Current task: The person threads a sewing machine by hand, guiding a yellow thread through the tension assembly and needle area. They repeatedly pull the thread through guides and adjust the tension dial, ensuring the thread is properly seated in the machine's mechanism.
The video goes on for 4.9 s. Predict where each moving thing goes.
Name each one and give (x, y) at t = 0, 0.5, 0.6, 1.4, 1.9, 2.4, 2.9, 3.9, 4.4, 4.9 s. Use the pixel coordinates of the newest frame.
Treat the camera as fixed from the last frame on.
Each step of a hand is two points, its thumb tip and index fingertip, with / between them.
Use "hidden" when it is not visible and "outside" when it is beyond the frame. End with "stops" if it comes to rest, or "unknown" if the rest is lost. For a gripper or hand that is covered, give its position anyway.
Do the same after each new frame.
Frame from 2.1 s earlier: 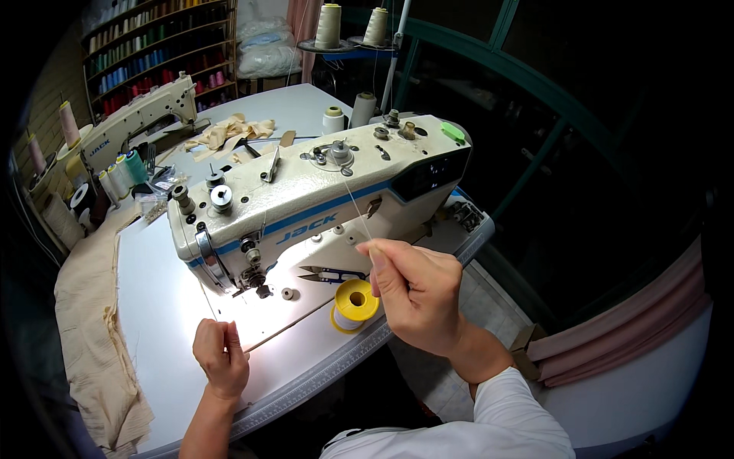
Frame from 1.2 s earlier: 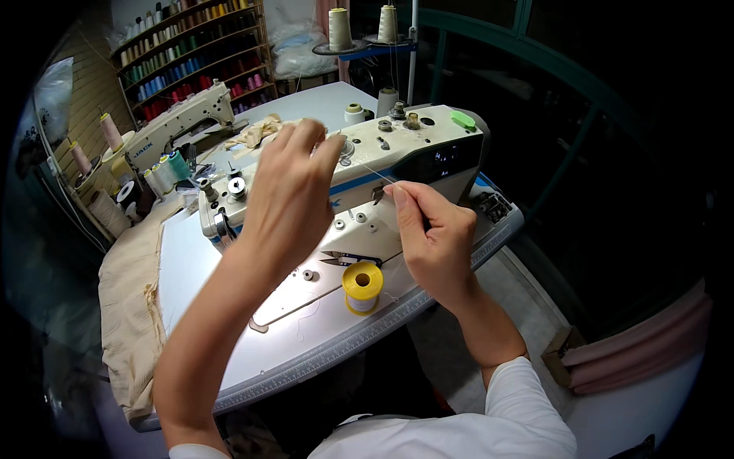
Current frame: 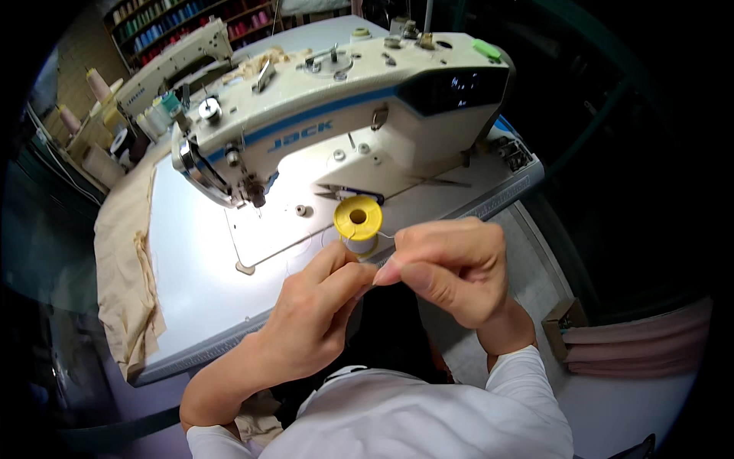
white thread strand: (376, 275) (387, 240) (377, 249) (353, 309) (358, 330) (363, 328) hidden hidden (403, 311) (382, 272)
metal bobbin: (302, 210) (302, 210) (302, 210) hidden hidden hidden hidden (347, 63) (318, 61) (318, 61)
left hand: (356, 293)/(376, 281) (350, 307)/(352, 306) (355, 320)/(357, 329) (352, 160)/(352, 152) (362, 164)/(366, 153) (314, 201)/(319, 188) (302, 220)/(304, 208) (337, 61)/(338, 65) (334, 160)/(361, 160) (350, 206)/(376, 190)
right hand: (402, 275)/(386, 276) (367, 304)/(383, 308) (368, 318)/(387, 319) (356, 345)/(372, 346) (362, 341)/(374, 343) (364, 333)/(377, 336) (361, 335)/(371, 337) (365, 327)/(372, 333) (394, 249)/(362, 234) (391, 186)/(358, 160)

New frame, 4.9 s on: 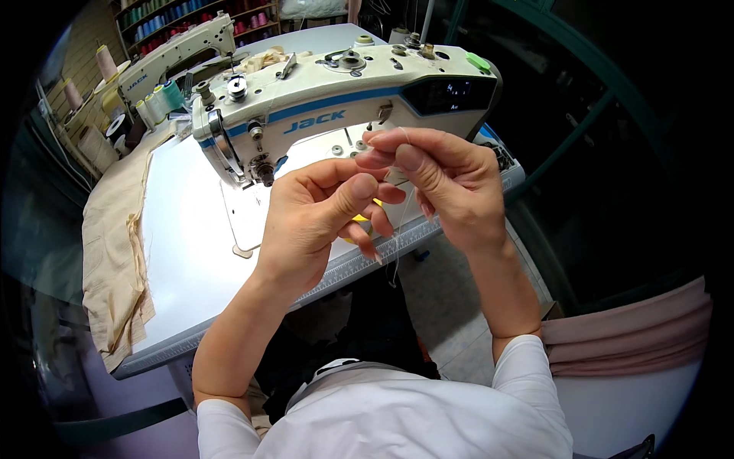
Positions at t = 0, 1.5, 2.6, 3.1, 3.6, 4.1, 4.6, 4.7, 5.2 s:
white thread strand: (393, 235) (368, 154) (352, 97) (347, 87) (354, 61) (361, 45) (333, 68) (329, 68) hidden
left hand: (370, 175)/(386, 169) (353, 148)/(342, 137) (350, 121)/(350, 115) (347, 106)/(348, 109) (359, 78)/(361, 79) (360, 32)/(356, 33) (308, 91)/(307, 97) (307, 88)/(306, 94) (358, 18)/(353, 20)
right hand: (406, 159)/(378, 137) (385, 151)/(381, 146) (348, 59)/(355, 59) (344, 57)/(348, 55) (358, 50)/(360, 52) (359, 62)/(363, 64) (351, 62)/(353, 60) (350, 64)/(352, 62) (357, 64)/(352, 54)

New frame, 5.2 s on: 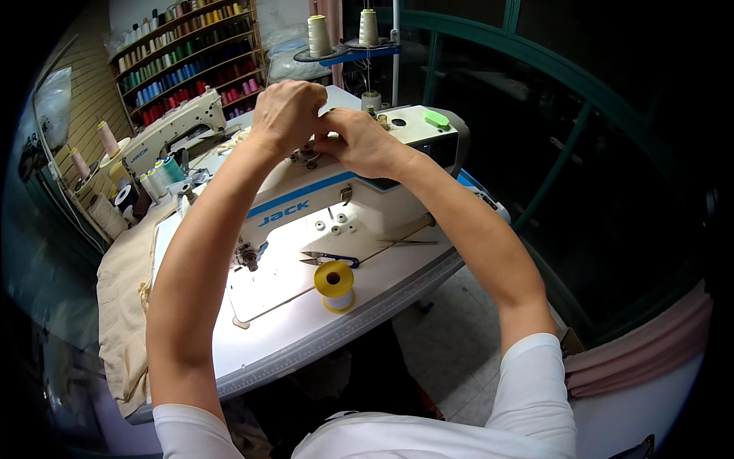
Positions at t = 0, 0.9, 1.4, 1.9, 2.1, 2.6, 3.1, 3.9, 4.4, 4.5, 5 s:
white thread strand: hidden hidden hidden (294, 181) (306, 188) (334, 193) (314, 213) (318, 212) (309, 216) (307, 217) (318, 203)
left hand: (317, 101)/(314, 103) (331, 124)/(331, 126) (316, 110)/(317, 107) (277, 211)/(277, 215) (300, 216)/(297, 217) (330, 330)/(327, 322) (247, 275)/(238, 264) (222, 289)/(217, 291) (265, 369)/(245, 381) (278, 374)/(258, 386) (259, 359)/(247, 380)
right hand: (322, 147)/(317, 138) (316, 149)/(318, 144) (318, 153)/(321, 152) (321, 149)/(325, 148) (329, 138)/(335, 139) (353, 209)/(330, 220) (340, 246)/(318, 254) (341, 246)/(319, 256) (331, 252)/(312, 261) stops

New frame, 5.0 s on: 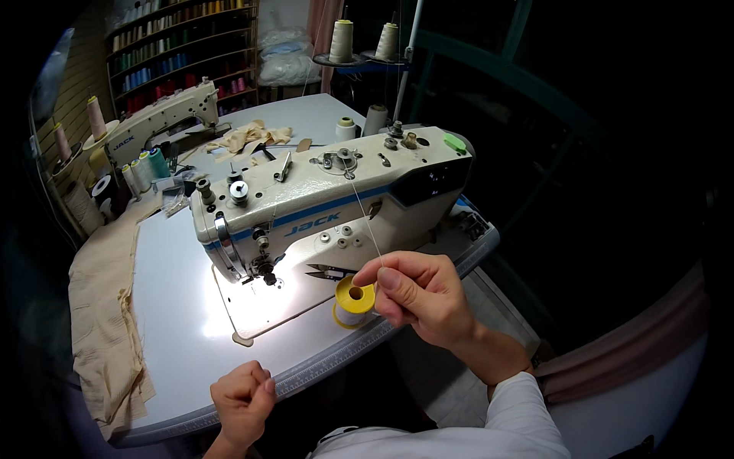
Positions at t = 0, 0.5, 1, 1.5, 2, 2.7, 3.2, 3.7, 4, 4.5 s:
white thread strand: (366, 218) (364, 221) (361, 220) (363, 215) (353, 196) (352, 203) (348, 208) (350, 209) (351, 212) (349, 200)
left hand: (271, 383)/(258, 406) (245, 376)/(237, 400) (242, 380)/(233, 402) (240, 376)/(233, 400) (236, 369)/(230, 392) (238, 370)/(230, 391) (239, 372)/(231, 393) (236, 369)/(234, 394) stops
right hand: (383, 272)/(352, 279) (383, 272)/(355, 281) (377, 268)/(352, 278) (379, 253)/(352, 263) (357, 211)/(335, 224) (358, 239)/(334, 249) (352, 248)/(328, 254) (355, 250)/(333, 258) (358, 254)/(333, 259) (352, 231)/(330, 240)

